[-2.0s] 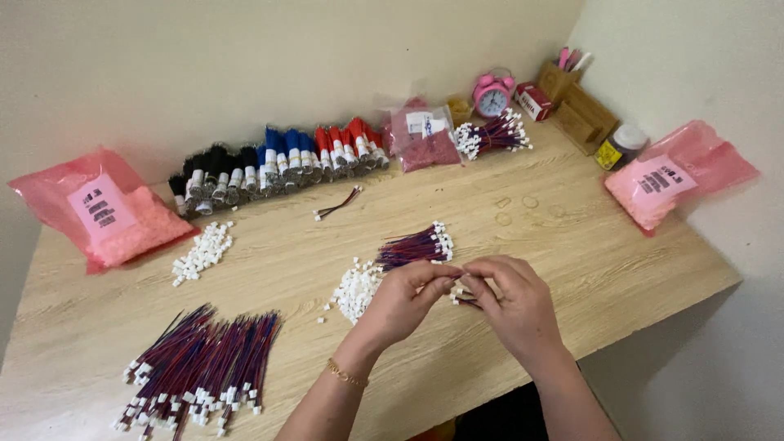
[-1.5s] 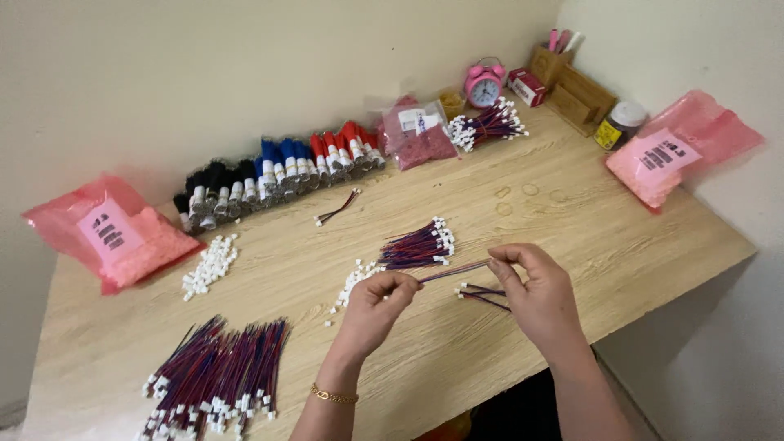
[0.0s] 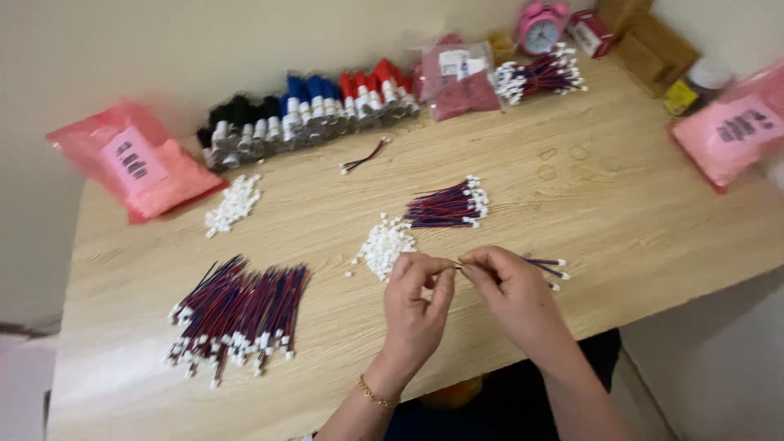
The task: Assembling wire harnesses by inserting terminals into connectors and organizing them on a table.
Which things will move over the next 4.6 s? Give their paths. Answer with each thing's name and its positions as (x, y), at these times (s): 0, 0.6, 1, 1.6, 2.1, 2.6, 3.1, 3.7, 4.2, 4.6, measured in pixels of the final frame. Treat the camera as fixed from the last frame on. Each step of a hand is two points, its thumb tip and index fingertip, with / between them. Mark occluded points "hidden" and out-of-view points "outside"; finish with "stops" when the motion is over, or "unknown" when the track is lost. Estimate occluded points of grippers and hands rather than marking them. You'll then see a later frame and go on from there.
red and blue wire harness: (470, 268) (461, 267) (467, 267) (477, 266) (479, 266) (476, 265) (478, 271) (476, 268) (480, 267) (503, 257)
small white connector housing: (348, 273) hidden hidden (444, 259) (446, 259) (445, 259) (445, 258) (447, 260) (460, 259) (488, 249)
left hand: (451, 269)/(451, 266) (354, 277)/(347, 272) (394, 258)/(393, 246) (441, 264)/(445, 251) (442, 264)/(445, 249) (448, 265)/(453, 255) (441, 261)/(445, 252) (442, 264)/(447, 254) (456, 263)/(458, 254) (452, 220)/(450, 217)
right hand: (465, 266)/(462, 264) (447, 267)/(445, 268) (454, 270)/(452, 271) (461, 265)/(463, 266) (462, 266)/(464, 269) (463, 264)/(465, 267) (459, 267)/(453, 268) (465, 265)/(468, 269) (470, 261)/(472, 266) (502, 258)/(505, 256)

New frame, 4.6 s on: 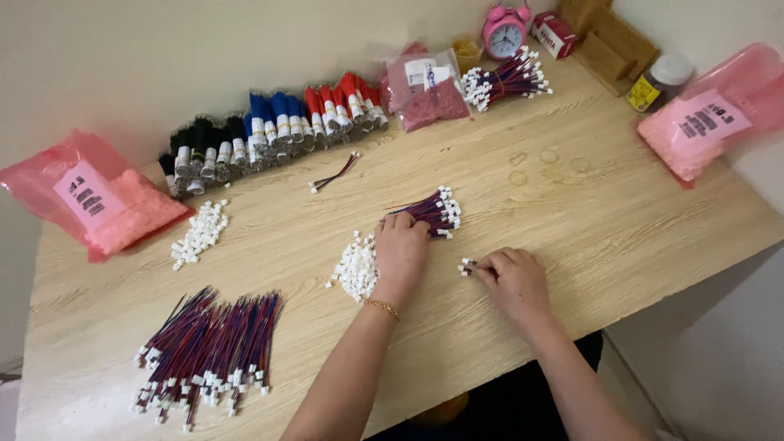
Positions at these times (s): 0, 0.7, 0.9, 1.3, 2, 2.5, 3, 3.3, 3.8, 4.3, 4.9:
red and blue wire harness: hidden (431, 260) (435, 276) (436, 277) (433, 288) (435, 285) (451, 290) (437, 297) (438, 297) stops
small white connector housing: (328, 284) (328, 284) (328, 284) (328, 284) (328, 284) (328, 284) hidden hidden hidden (409, 289) (411, 293)
left hand: (428, 233)/(425, 230) (445, 271)/(435, 232) (433, 281)/(438, 267) (397, 290)/(401, 290) (395, 282)/(405, 280) (407, 288)/(408, 286) (353, 284)/(341, 266) (335, 290)/(326, 281) (369, 286)/(370, 279) (401, 281)/(414, 280) (403, 287)/(414, 284)
right hand: (479, 270)/(482, 267) (447, 260)/(444, 250) (447, 278)/(444, 267) (478, 269)/(474, 255) (432, 289)/(428, 290) (434, 283)/(430, 284) (437, 295)/(434, 294) (422, 297)/(422, 301) (421, 297)/(423, 299) (427, 299)/(431, 303) (427, 299)/(432, 301)

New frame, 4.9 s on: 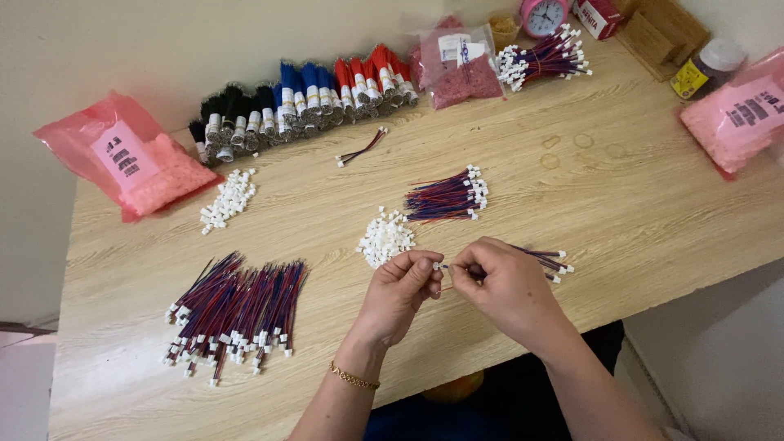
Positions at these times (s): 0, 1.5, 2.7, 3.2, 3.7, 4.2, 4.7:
small white connector housing: (437, 266) (445, 267) hidden hidden (437, 256) (440, 258) (453, 258)
right hand: (456, 271)/(461, 273) (458, 272)/(457, 274) (451, 267)/(453, 269) (454, 269)/(454, 273) (445, 265)/(441, 263) (453, 264)/(458, 269) (459, 268)/(462, 268)

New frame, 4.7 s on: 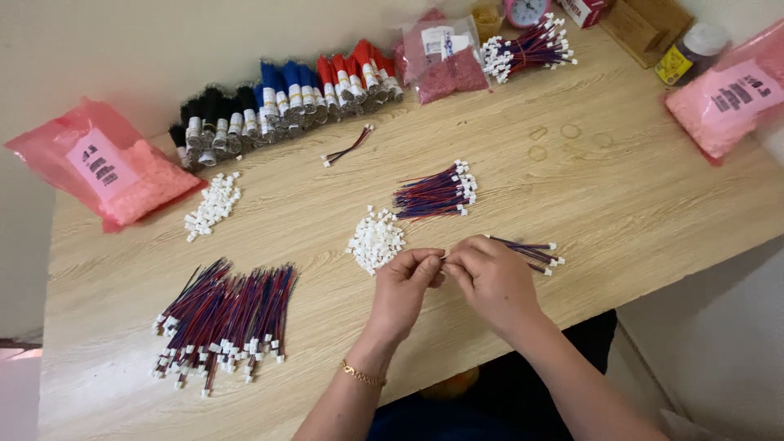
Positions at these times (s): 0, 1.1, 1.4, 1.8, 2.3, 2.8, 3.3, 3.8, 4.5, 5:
red and blue wire harness: hidden (442, 217) (463, 216) (467, 235) (455, 247) (451, 263) (448, 268) (459, 270) (450, 270) (458, 264)
left hand: (435, 258)/(440, 252) (426, 214)/(422, 210) (469, 230)/(469, 210) (465, 240)/(472, 235) (418, 258)/(422, 260) (424, 263)/(429, 264) (424, 269)/(428, 268) (337, 263)/(335, 254) (377, 254)/(374, 238) (411, 255)/(421, 249)
right hand: (450, 267)/(452, 267) (456, 223)/(462, 219) (475, 222)/(475, 216) (476, 241)/(474, 222) (492, 236)/(497, 219) (451, 266)/(446, 265) (447, 266)/(440, 264) (444, 274)/(444, 274) (436, 272)/(434, 273) (441, 271)/(442, 272)

